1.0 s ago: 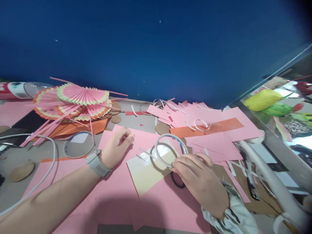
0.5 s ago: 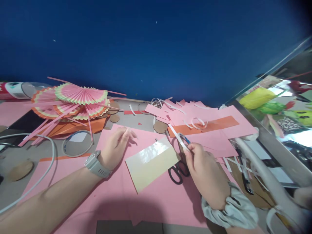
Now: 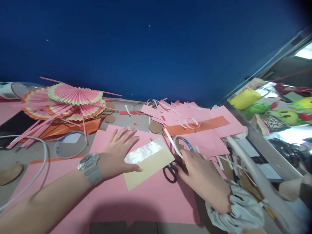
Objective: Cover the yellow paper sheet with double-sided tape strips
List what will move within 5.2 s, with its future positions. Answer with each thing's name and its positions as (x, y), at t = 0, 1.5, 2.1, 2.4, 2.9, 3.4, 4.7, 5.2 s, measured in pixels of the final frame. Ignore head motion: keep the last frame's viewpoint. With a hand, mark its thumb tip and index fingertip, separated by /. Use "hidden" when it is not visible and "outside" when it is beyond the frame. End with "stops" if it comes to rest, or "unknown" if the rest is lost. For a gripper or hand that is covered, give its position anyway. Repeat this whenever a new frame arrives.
double-sided tape roll: (183, 149) (186, 141) (168, 149) (168, 151) (193, 143) (204, 154) hidden hidden
black-handled scissors: (171, 164) (170, 155) stops
left hand: (142, 171)/(140, 140) (139, 156)/(142, 139) (140, 156)/(135, 161) (137, 154)/(132, 161) (136, 161)/(132, 162) (133, 163)/(139, 158) unknown
right hand: (180, 161)/(180, 161) (186, 151)/(183, 144) (171, 161)/(168, 161) (170, 159)/(167, 157) (184, 158)/(183, 154) (187, 159)/(186, 164) unknown

